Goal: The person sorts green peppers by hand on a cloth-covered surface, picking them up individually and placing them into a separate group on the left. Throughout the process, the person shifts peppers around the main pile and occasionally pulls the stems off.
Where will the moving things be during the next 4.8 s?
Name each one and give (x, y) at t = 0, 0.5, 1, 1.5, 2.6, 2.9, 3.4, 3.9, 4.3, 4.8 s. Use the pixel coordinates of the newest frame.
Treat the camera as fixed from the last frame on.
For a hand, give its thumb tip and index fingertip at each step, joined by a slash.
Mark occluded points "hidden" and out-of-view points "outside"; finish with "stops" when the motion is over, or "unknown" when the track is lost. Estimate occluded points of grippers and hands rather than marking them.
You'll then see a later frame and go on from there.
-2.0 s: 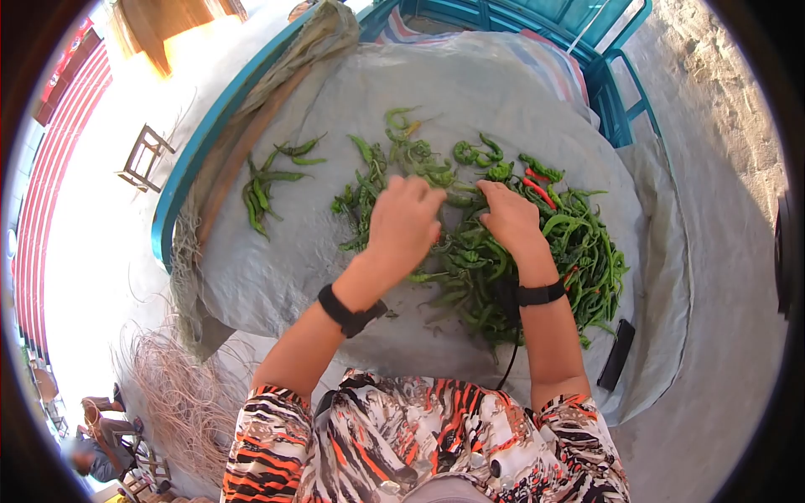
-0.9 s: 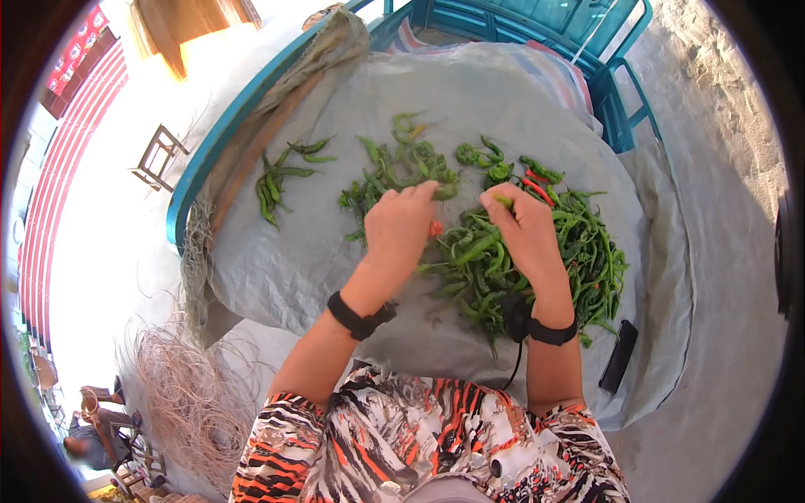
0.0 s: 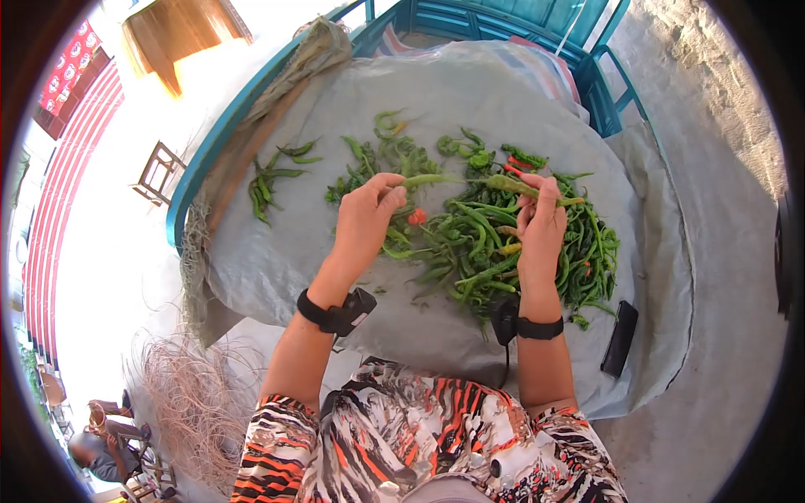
slim light green pepper: (425, 180) (403, 182) (381, 185) (381, 185) (381, 185) (381, 185) (381, 185) (381, 185) (381, 185) hidden
long thick green pepper: (526, 190) (477, 198) (464, 212) (381, 171) (381, 171) (381, 171) (381, 171) (381, 171) (381, 171) hidden
yellowish green pepper: (508, 250) (508, 250) (508, 250) (454, 254) (412, 191) hidden hidden hidden hidden hidden
long curved green pepper: hidden hidden hidden hidden (453, 208) (416, 161) (434, 204) (424, 194) (435, 178) (360, 171)
long pointed green pepper: hidden hidden hidden hidden (464, 204) (416, 156) hidden hidden hidden hidden
left hand: (401, 193)/(399, 183) (421, 212)/(423, 203) (432, 219)/(434, 210) (464, 274)/(466, 274) (439, 227)/(440, 221) (404, 187)/(403, 185) (406, 216)/(411, 206) (408, 210)/(409, 195) (424, 198)/(430, 200) (430, 211)/(421, 178)
right hand: (553, 179)/(522, 177) (505, 183)/(483, 189) (497, 197)/(476, 197) (514, 190)/(482, 183) (466, 207)/(468, 201) (476, 207)/(476, 189) (472, 207)/(464, 198) (483, 175)/(493, 164) (462, 223)/(464, 221) (504, 202)/(492, 201)

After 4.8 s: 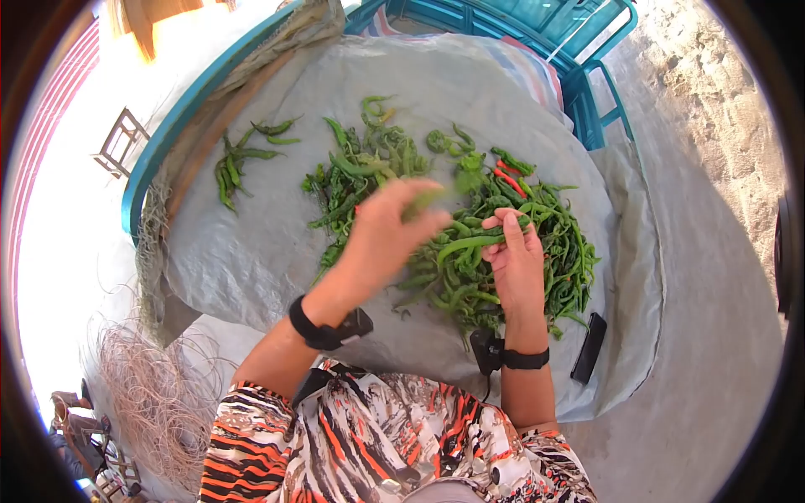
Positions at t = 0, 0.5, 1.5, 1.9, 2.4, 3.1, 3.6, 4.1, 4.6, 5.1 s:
smooth long green pepper: (469, 243) (432, 167) hidden hidden hidden hidden hidden hidden hidden hidden
stubby green pepper: (472, 162) (472, 162) (472, 162) (472, 162) (479, 127) (464, 158) hidden hidden hidden hidden
bent light green pepper: hidden hidden hidden hidden hidden hidden (478, 182) (475, 165) (491, 177) (460, 182)
left hand: (440, 218)/(430, 180) (423, 186)/(418, 162) (453, 168)/(463, 151) (443, 162)/(448, 158) (460, 148)/(463, 144) (440, 153)/(449, 143) (456, 185)/(482, 171) (449, 156)/(456, 139) (460, 167)/(476, 143) (428, 197)/(423, 168)
right hand: (512, 215)/(499, 211) (520, 198)/(511, 190) (481, 289)/(478, 273) (483, 298)/(481, 285) (496, 258)/(495, 240) (486, 286)/(483, 271) (477, 300)/(474, 288) (481, 301)/(477, 289) (504, 218)/(507, 196) (488, 206)/(490, 186)

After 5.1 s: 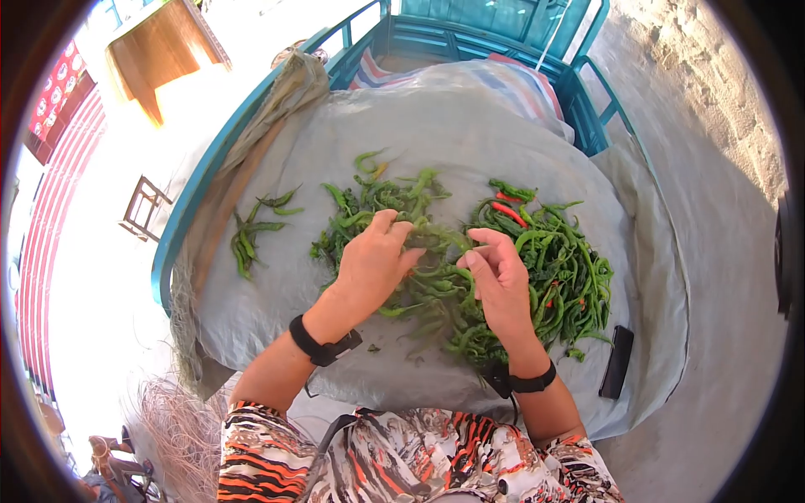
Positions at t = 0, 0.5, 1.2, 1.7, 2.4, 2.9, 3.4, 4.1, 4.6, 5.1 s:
bent light green pepper: (441, 235) (425, 237) (419, 211) (419, 211) hidden hidden hidden hidden hidden hidden
wrinkled dark green pepper: hidden hidden (423, 282) (407, 221) hidden hidden hidden hidden hidden hidden
hook-shaped green pepper: hidden hidden hidden (467, 280) (430, 193) stops
straight dark green pepper: (494, 269) (494, 269) (494, 269) (494, 269) (494, 269) (497, 266) (501, 279) (467, 278) (428, 278) (398, 227)
left hand: (415, 253)/(406, 227) (410, 276)/(411, 258) (406, 291)/(403, 273) (435, 284)/(454, 261) (426, 223)/(431, 193) (475, 268)/(468, 226) (475, 294)/(499, 252) (428, 291)/(443, 244) (397, 293)/(403, 265) (390, 243)/(375, 219)
right hand: (469, 255)/(471, 234) (448, 253)/(452, 237) (449, 279)/(446, 271) (506, 293)/(504, 281) (511, 315)/(510, 302) (505, 318)/(504, 304) (515, 303)/(526, 280) (504, 260)/(517, 231) (501, 271)/(489, 260) (468, 294)/(465, 274)

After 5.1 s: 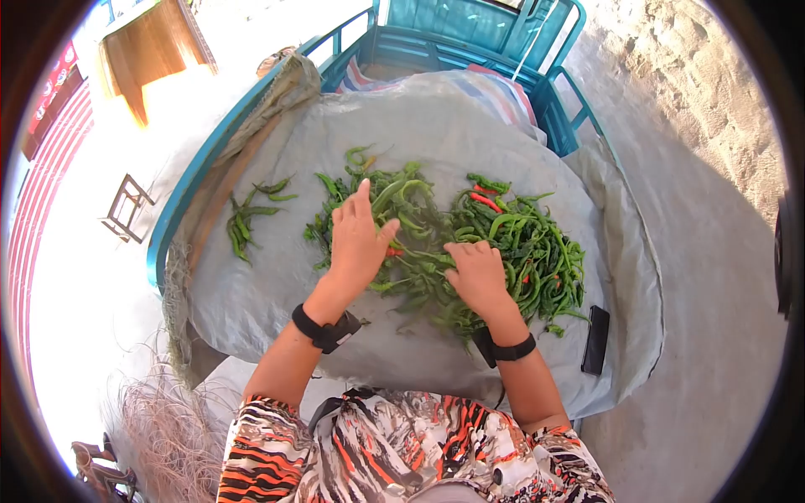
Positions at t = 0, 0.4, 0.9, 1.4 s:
twisted green pepper: (435, 258) (449, 272) (453, 257) (465, 265)
left hand: (383, 217)/(369, 196) (439, 287)/(434, 262) (421, 260)/(419, 264) (443, 260)/(442, 273)
right hand: (452, 269)/(448, 251) (465, 284)/(465, 266) (489, 279)/(489, 260) (463, 274)/(469, 240)

